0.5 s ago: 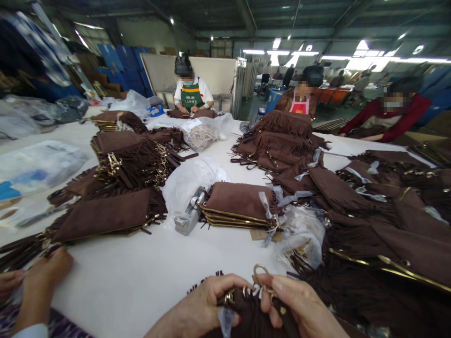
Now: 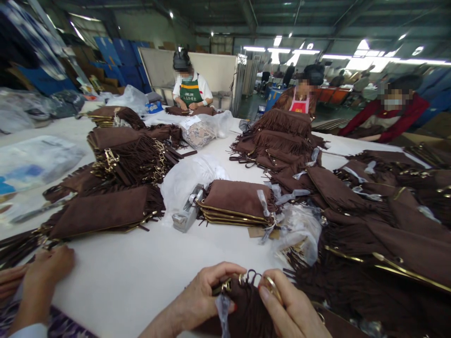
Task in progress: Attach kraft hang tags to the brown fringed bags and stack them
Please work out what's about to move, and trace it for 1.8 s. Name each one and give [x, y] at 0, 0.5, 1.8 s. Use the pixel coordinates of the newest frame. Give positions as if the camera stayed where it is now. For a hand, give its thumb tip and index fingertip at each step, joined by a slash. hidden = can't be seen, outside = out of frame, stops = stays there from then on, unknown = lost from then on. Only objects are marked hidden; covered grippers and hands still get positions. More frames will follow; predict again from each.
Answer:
left hand: [240, 314]/[245, 278] [241, 314]/[247, 269] [244, 280]/[240, 274]
right hand: [259, 285]/[263, 301] [251, 282]/[256, 297] [263, 276]/[257, 266]

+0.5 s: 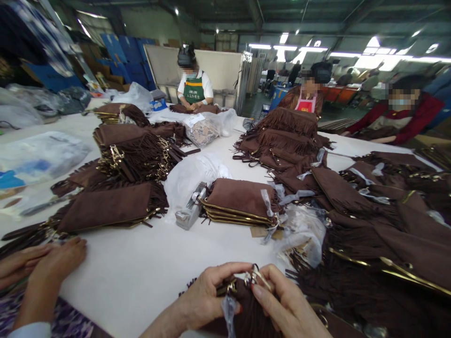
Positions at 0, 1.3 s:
left hand: [244, 314]/[250, 269] [247, 280]/[243, 274]
right hand: [254, 283]/[259, 297] [266, 277]/[260, 267]

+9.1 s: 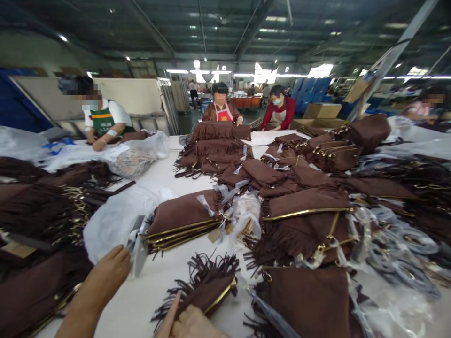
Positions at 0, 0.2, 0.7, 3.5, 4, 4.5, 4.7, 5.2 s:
brown fringed bag: [201, 300] [199, 307] outside outside outside outside outside [179, 337]
kraft hang tag with string: hidden hidden [247, 229] hidden hidden hidden [259, 301] hidden

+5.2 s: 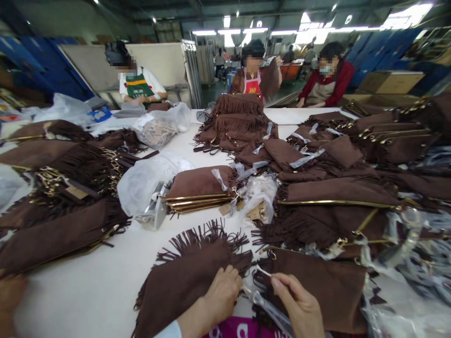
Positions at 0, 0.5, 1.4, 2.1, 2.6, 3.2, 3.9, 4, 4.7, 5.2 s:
brown fringed bag: [187, 282] [174, 285] [191, 267] [186, 269] [184, 268] [190, 267] stops
left hand: [233, 297]/[241, 286] [216, 286]/[230, 271] [219, 272]/[231, 248] [226, 275]/[239, 250] [220, 276]/[232, 238] [238, 266]/[240, 267] [241, 265]/[242, 269] [240, 264]/[242, 267] [235, 255]/[233, 255] [232, 263]/[229, 262]
right hand: [273, 282]/[269, 283] [245, 284]/[241, 279] [239, 265]/[234, 263] [242, 255]/[239, 249] [231, 245]/[234, 254] [240, 257]/[240, 266] [245, 258]/[242, 268] [245, 258]/[243, 269] [254, 276]/[249, 283] [257, 272]/[245, 274]

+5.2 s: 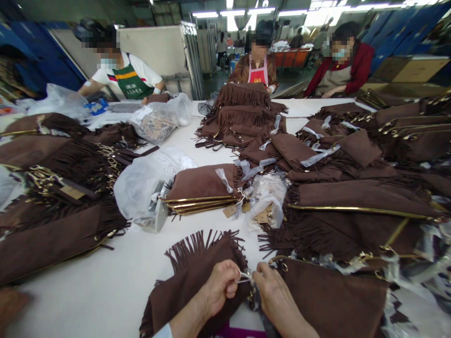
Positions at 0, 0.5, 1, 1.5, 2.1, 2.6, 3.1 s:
brown fringed bag: [194, 284] [194, 284] [194, 284] [194, 284] [194, 284] [196, 264] [199, 243]
kraft hang tag with string: hidden [262, 308] [250, 303] [245, 295] [233, 314] [224, 276] [228, 212]
left hand: [239, 275]/[236, 273] [239, 281]/[235, 279] [245, 314]/[241, 311] [254, 333]/[261, 315] [233, 325]/[234, 317] unknown
right hand: [267, 284]/[253, 285] [256, 296]/[255, 293] [249, 294]/[252, 297] [250, 287]/[251, 292] [260, 284]/[258, 280] unknown

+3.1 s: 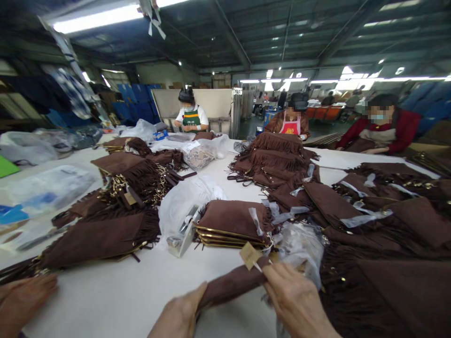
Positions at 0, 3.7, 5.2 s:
brown fringed bag: [233, 284] [235, 211] [235, 211]
brown fringed bag: [402, 296] outside outside
left hand: [188, 314]/[212, 285] outside outside

